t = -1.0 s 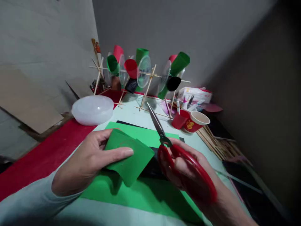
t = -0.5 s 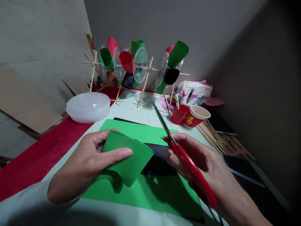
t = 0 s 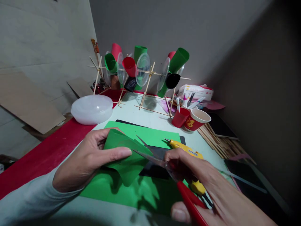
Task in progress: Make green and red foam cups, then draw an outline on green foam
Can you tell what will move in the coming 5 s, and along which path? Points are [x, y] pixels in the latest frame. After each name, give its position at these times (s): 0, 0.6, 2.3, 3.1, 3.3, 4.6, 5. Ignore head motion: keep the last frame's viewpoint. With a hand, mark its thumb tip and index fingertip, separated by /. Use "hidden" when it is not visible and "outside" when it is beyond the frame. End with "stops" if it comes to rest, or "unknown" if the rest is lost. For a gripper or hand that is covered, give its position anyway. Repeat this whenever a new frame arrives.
green foam tube: [128, 158] [127, 159] [127, 160] [127, 163] [127, 163] [138, 177] [136, 177]
red-handled scissors: [175, 174] [173, 176] hidden [180, 179] [180, 181] [186, 168] [183, 170]
left hand: [140, 150]/[130, 143] [137, 152]/[131, 143] [134, 155]/[126, 149] [134, 157]/[128, 152] [134, 156]/[129, 151] [150, 168]/[147, 165] [148, 163]/[146, 164]

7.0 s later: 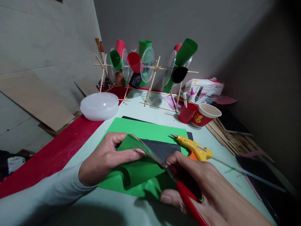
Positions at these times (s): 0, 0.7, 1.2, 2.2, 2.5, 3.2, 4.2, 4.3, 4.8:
green foam tube: [139, 162] [141, 163] [140, 164] [141, 164] [138, 157] [104, 108] [119, 114] [120, 116] [125, 120]
red-handled scissors: [175, 177] [174, 177] [175, 176] [175, 176] [192, 171] [158, 172] [160, 199] [138, 218] [143, 167]
left hand: [147, 152]/[145, 156] [148, 152]/[147, 145] [148, 153]/[149, 151] [150, 153]/[149, 154] [146, 145]/[143, 145] [103, 95]/[110, 95] [113, 97]/[121, 98] [114, 98]/[123, 99] [118, 106]/[127, 103]
right hand: [160, 190]/[168, 179] [161, 187]/[168, 184] [163, 182]/[171, 187] [166, 176]/[173, 189] [170, 170]/[178, 175] [156, 174]/[159, 168] outside/[152, 203] outside/[142, 214] [149, 176]/[143, 154]

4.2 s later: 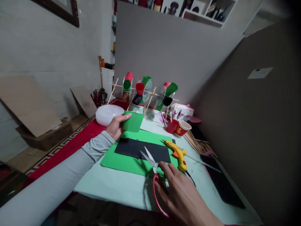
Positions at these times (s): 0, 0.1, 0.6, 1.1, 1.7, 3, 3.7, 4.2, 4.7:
green foam tube: [133, 122] [134, 123] [139, 126] [148, 129] [147, 132] [148, 131] [149, 126] [147, 125] [147, 128]
red-handled scissors: [158, 173] [144, 188] [147, 156] stops
left hand: [132, 111]/[134, 112] [133, 112]/[136, 113] [137, 117]/[140, 116] [149, 132]/[146, 117] [149, 142]/[146, 121] [141, 129]/[144, 121] [140, 123]/[140, 129] [142, 127]/[141, 130] [147, 126]/[147, 130]
right hand: [155, 188]/[153, 178] [149, 199]/[146, 187] [151, 162]/[146, 150] [145, 135]/[152, 121] [147, 135]/[148, 123] [148, 136]/[150, 134] [154, 130]/[154, 132] [160, 127]/[158, 126] [152, 134]/[151, 137]

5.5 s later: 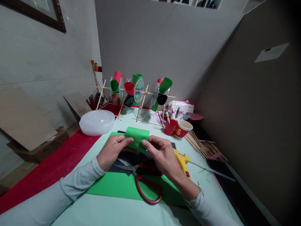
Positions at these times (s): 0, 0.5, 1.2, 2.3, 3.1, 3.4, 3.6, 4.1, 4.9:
green foam tube: [137, 139] [136, 141] [141, 138] [141, 136] [145, 134] [146, 134] [147, 134] [144, 138] [139, 146]
left hand: [137, 138]/[136, 144] [135, 138]/[131, 146] [136, 138]/[135, 145] [124, 127]/[127, 127] [128, 133]/[125, 140] [131, 133]/[132, 139] [134, 136]/[133, 137] [136, 143]/[135, 138] [141, 148]/[140, 148]
right hand: [143, 141]/[150, 151] [140, 142]/[144, 147] [143, 138]/[147, 146] [147, 134]/[147, 134] [154, 131]/[150, 131] [153, 131]/[149, 131] [154, 131]/[150, 131] [149, 134]/[146, 137] [141, 143]/[139, 146]

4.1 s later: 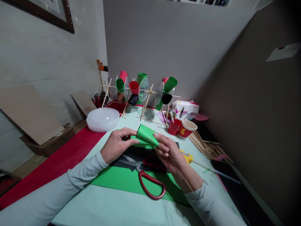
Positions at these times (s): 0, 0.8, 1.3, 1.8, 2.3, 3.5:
green foam tube: [148, 136] [144, 142] [141, 138] [141, 144] [144, 145] [151, 136]
left hand: [140, 140]/[140, 135] [145, 144]/[144, 144] [134, 131]/[133, 134] [134, 132]/[135, 137] [146, 157]/[146, 129] [134, 132]/[132, 126]
right hand: [153, 132]/[150, 135] [146, 140]/[144, 143] [166, 129]/[168, 143] [148, 139]/[145, 135] [146, 138]/[148, 139] [150, 140]/[152, 137]

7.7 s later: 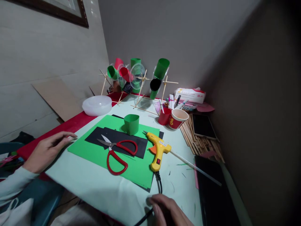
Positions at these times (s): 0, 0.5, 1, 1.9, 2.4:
left hand: [74, 138]/[76, 138] [84, 134]/[86, 135] [82, 123]/[89, 124] [118, 127]/[115, 130] [118, 126]/[115, 129]

